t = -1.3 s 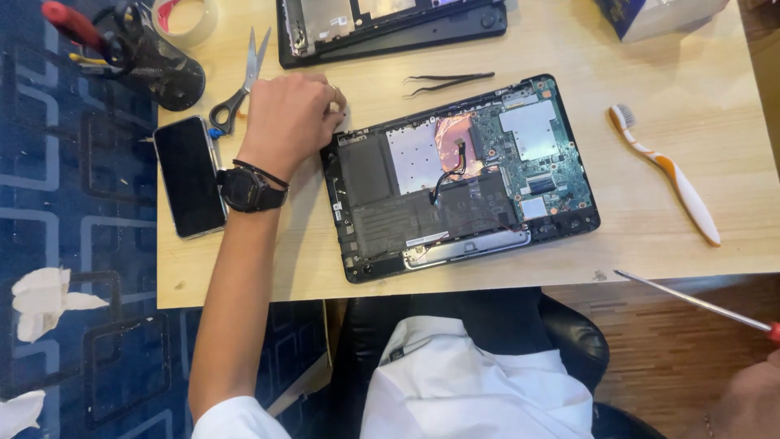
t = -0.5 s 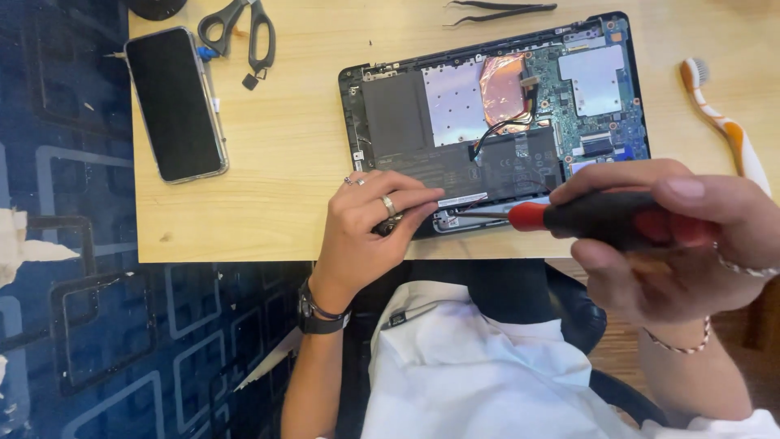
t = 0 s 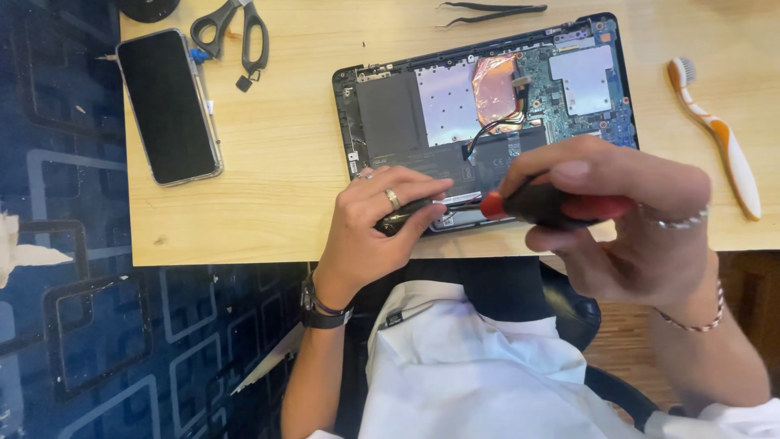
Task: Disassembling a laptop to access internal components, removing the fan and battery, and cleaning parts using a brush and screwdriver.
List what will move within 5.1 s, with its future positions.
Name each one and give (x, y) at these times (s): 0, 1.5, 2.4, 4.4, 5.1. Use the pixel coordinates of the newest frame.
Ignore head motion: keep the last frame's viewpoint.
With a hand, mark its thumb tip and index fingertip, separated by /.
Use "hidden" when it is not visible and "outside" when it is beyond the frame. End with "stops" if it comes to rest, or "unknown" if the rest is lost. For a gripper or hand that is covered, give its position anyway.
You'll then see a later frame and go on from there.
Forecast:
red and black screwdriver: (524, 205) (421, 175) (485, 191) (622, 42) (612, 80)
left hand: (445, 205)/(451, 188) (451, 217)/(449, 212) (407, 215)/(435, 210) (314, 48)/(318, 75) (313, 42)/(320, 78)
right hand: (543, 222)/(556, 169) (445, 236)/(399, 198) (408, 236)/(468, 173) outside (615, 58)/(674, 32)

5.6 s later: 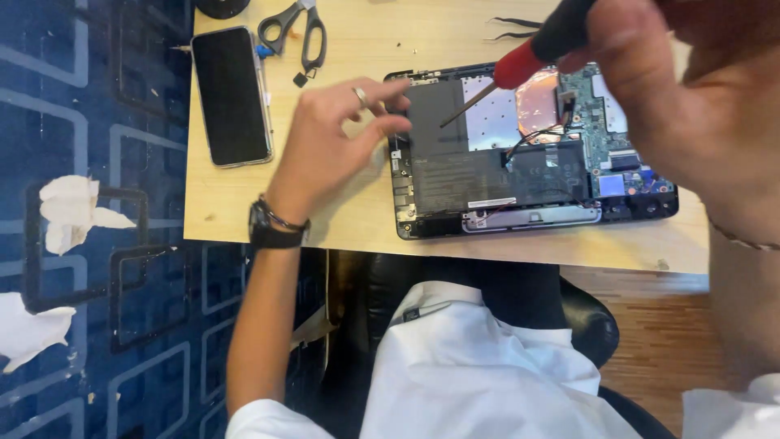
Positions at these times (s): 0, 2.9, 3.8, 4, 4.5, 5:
red and black screwdriver: (536, 52) (694, 36) (701, 32) (699, 38) (681, 44) (672, 81)
left hand: (405, 120)/(415, 94) (582, 127)/(587, 117) (579, 129)/(580, 121) (574, 134)/(574, 128) (573, 115)/(572, 127) (579, 131)/(576, 126)
right hand: (606, 6)/outside (750, 17)/outside (739, 27)/outside (699, 38)/outside (612, 82)/(683, 18) (690, 134)/(655, 98)

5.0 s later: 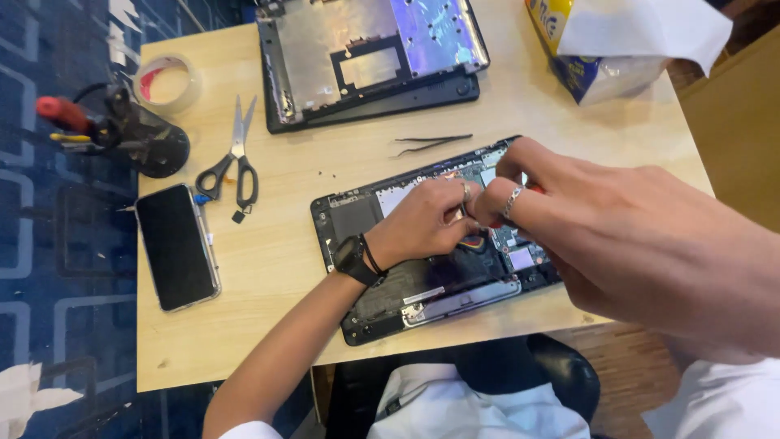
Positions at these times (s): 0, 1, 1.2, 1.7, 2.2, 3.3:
red and black screwdriver: (518, 201) (514, 203) (510, 207) (516, 207) (514, 211) (631, 116)
left hand: (483, 225)/(479, 222) (467, 220)/(479, 223) (476, 228)/(497, 206) (475, 224)/(486, 225) (472, 221)/(480, 226) (325, 138)/(309, 159)
right hand: (545, 238)/(510, 215) (491, 215)/(510, 170) (486, 222)/(509, 184) (488, 221)/(520, 181) (491, 224)/(529, 190) (678, 89)/(706, 59)

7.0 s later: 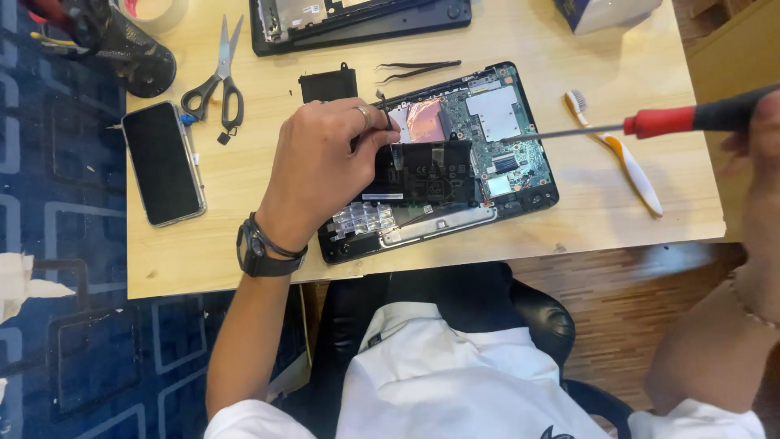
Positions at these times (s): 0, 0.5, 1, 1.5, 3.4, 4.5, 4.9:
red and black screwdriver: (664, 121) (580, 191) (531, 275) (524, 272) (649, 266) (558, 114) (558, 114)
black L-shaped laptop battery: (390, 168) (396, 175) (394, 176) (396, 168) outside outside (340, 55)
white and orange toothbrush: (615, 149) (615, 149) (615, 149) (615, 149) (615, 149) (605, 141) (605, 37)
left hand: (393, 133)/(390, 138) (394, 141)/(391, 141) (400, 141)/(396, 138) (398, 135)/(394, 136) outside (404, 23)/outside (444, 89)/outside
right hand: (762, 109)/(740, 116) (627, 163)/(636, 161) (594, 266)/(610, 268) (579, 288)/(583, 301) (691, 300)/(688, 307) (583, 131)/(606, 121) (564, 62)/(577, 41)

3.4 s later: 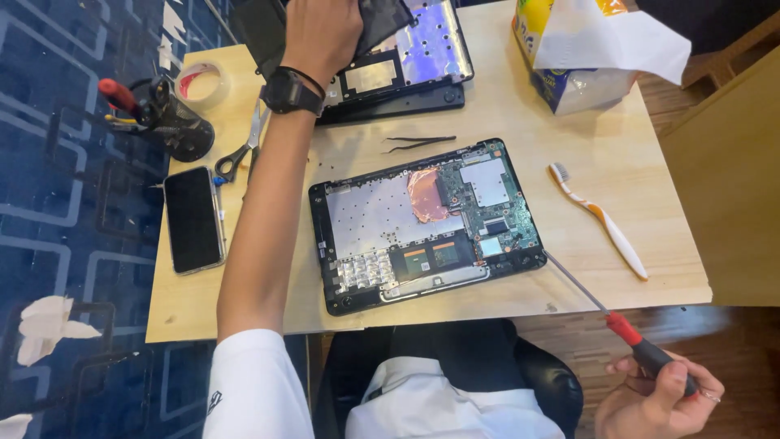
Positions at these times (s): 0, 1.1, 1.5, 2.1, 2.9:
red and black screwdriver: (624, 329) (527, 193) stops
black L-shaped laptop battery: (323, 27) (341, 90) (348, 131) (369, 170) (371, 211)
white and orange toothbrush: (598, 216) (587, 210) (574, 127) (482, 126) (456, 157)
left hand: outside (403, 111)/(424, 46) (437, 164)/(445, 83) (437, 157)/(451, 135) (424, 183)/(430, 178)
right hand: (681, 364)/(682, 372) (566, 200)/(586, 190) (539, 144)/(550, 128) (456, 147)/(462, 150) (462, 154)/(456, 145)

